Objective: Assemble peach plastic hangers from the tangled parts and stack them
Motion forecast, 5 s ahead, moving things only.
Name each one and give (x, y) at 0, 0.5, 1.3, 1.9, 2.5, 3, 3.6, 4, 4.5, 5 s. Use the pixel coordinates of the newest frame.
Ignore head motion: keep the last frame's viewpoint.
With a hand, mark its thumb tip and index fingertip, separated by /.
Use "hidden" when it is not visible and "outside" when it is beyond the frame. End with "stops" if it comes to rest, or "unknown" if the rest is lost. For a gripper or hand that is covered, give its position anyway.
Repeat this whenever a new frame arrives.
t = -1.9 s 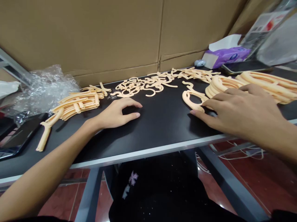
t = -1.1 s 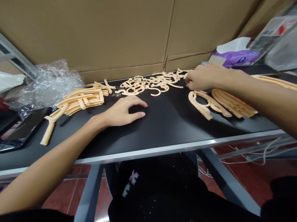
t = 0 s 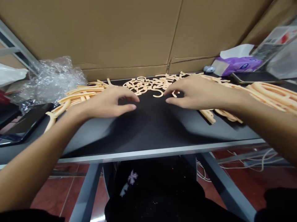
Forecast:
peach plastic hanger arm: hidden hidden hidden hidden (95, 101) (101, 101) (141, 105) (147, 105) (146, 104) (143, 105)
peach plastic hanger arm: hidden hidden (83, 103) (88, 105) (97, 106) (83, 118) stops
peach plastic hanger hook: (159, 93) hidden hidden hidden hidden hidden hidden (155, 95) (154, 97) (151, 97)
left hand: (135, 107)/(137, 103) (80, 107)/(81, 101) (89, 105)/(93, 106) (92, 107)/(95, 107) (98, 105)/(100, 106) (99, 100)/(106, 95) (133, 92)/(132, 88) (136, 102)/(132, 101) (137, 104)/(132, 104) (132, 108)/(130, 108)
right hand: (168, 99)/(164, 97) (147, 104)/(147, 105) (155, 97)/(156, 99) (155, 97)/(156, 99) (157, 97)/(157, 99) (164, 94)/(156, 96) (163, 94)/(157, 97) (158, 94)/(155, 94) (161, 93)/(160, 99) (158, 97)/(155, 100)

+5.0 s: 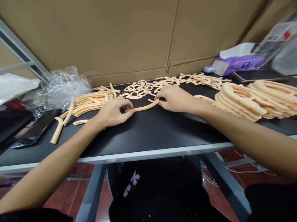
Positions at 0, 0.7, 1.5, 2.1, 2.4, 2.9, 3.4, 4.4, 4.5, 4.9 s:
peach plastic hanger arm: (144, 108) (158, 114) (148, 109) stops
peach plastic hanger hook: (152, 100) (159, 92) (159, 97) (160, 98) (160, 98) (160, 98) (158, 102) (159, 91) (160, 90) (161, 93)
left hand: (133, 110)/(132, 111) (157, 114)/(159, 116) (146, 107)/(150, 108) (148, 107)/(152, 107) (149, 108)/(152, 107) (148, 107)/(152, 105) (148, 108)/(153, 107) (146, 107)/(147, 111) stops
right hand: (159, 100)/(156, 102) (162, 81)/(159, 82) (159, 83)/(155, 85) (158, 85)/(155, 89) (157, 85)/(155, 87) (158, 85)/(153, 87) (154, 87)/(150, 91) (148, 99)/(152, 101) (148, 100)/(151, 102) (151, 107)/(151, 106)

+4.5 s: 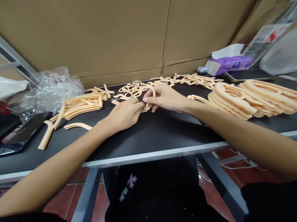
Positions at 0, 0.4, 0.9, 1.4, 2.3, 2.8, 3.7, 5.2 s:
peach plastic hanger hook: (153, 92) (155, 95) (156, 92) (154, 96) (152, 92) (151, 95) (150, 95) (149, 98)
right hand: (142, 102)/(145, 104) (145, 109)/(145, 108) (146, 110)/(147, 108) (147, 112)/(145, 105) (147, 106)/(147, 100) (144, 110)/(148, 102) (145, 109)/(148, 103) (146, 108)/(146, 105)

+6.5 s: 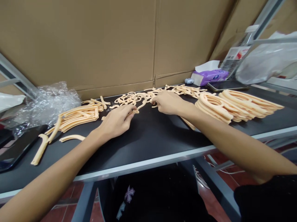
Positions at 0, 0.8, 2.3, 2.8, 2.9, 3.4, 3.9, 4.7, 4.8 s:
peach plastic hanger arm: (134, 112) (133, 110) hidden (104, 98) (105, 98) (113, 102) (115, 103) (120, 104) (121, 105)
peach plastic hanger arm: (75, 136) (75, 136) (75, 136) (75, 136) (75, 136) (136, 120) (134, 108) (146, 96) (145, 95)
peach plastic hanger hook: (144, 102) (141, 102) (131, 85) (110, 78) (111, 78) (120, 82) (129, 90) (116, 81) (120, 82)
peach plastic hanger hook: (155, 105) (146, 104) (137, 111) stops
left hand: (133, 114)/(136, 113) (131, 113)/(134, 110) (118, 103)/(121, 99) (105, 98)/(107, 99) (107, 99)/(109, 99) (115, 103)/(117, 105) (129, 112)/(126, 113) (129, 102)/(123, 107) (130, 103)/(124, 108)
right hand: (160, 104)/(153, 105) (152, 106)/(149, 110) (143, 113)/(141, 115) (107, 149)/(100, 144) (93, 159)/(86, 148) (132, 122)/(132, 118) (137, 108)/(140, 113) (126, 112)/(130, 114) (126, 109)/(127, 112)

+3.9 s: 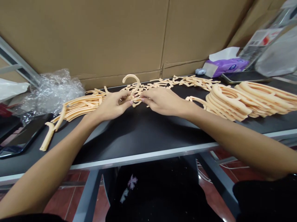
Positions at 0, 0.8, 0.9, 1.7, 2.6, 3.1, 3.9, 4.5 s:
peach plastic hanger arm: (120, 92) (124, 93) (125, 94) hidden hidden hidden hidden hidden
peach plastic hanger arm: (139, 99) (153, 85) (152, 84) (156, 84) (155, 85) (158, 84) (168, 72) (160, 82)
peach plastic hanger hook: (135, 78) (121, 67) (126, 68) (123, 108) (123, 106) (124, 99) (135, 78) (126, 93)
left hand: (134, 102)/(131, 104) (134, 92)/(127, 96) (136, 93)/(128, 98) (133, 103)/(132, 109) (132, 109)/(136, 106) (131, 108)/(131, 110) (133, 99)/(134, 100) (130, 99)/(132, 100)
right hand: (143, 98)/(145, 104) (131, 102)/(135, 105) (131, 99)/(132, 103) (138, 93)/(140, 93) (132, 96)/(136, 99) (134, 94)/(138, 98) (144, 75)/(146, 81) (140, 88)/(142, 88)

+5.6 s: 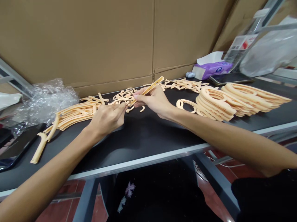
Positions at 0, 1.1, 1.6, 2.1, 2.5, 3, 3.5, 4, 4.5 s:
peach plastic hanger arm: hidden hidden hidden hidden hidden (112, 102) (114, 95) (105, 96) (98, 96)
peach plastic hanger arm: (148, 90) (147, 91) (146, 88) (138, 102) (132, 97) (129, 95) (129, 95) (127, 96) (126, 96)
peach plastic hanger hook: hidden (121, 101) (121, 86) (117, 80) (110, 75) (112, 70) (110, 69) (99, 71) (92, 70)
left hand: (123, 108)/(124, 108) (125, 106)/(125, 108) (125, 103)/(125, 103) (120, 100)/(121, 99) (116, 96)/(117, 95) (113, 94)/(115, 91) (121, 96)/(119, 100) (115, 93)/(102, 105) (108, 93)/(96, 103)
right hand: (132, 96)/(133, 96) (131, 97)/(133, 98) (131, 95)/(134, 93) (150, 78)/(153, 71) (141, 90)/(139, 92) (137, 93)/(139, 100) (137, 92)/(138, 98) (138, 92)/(135, 93) (149, 96)/(146, 99)

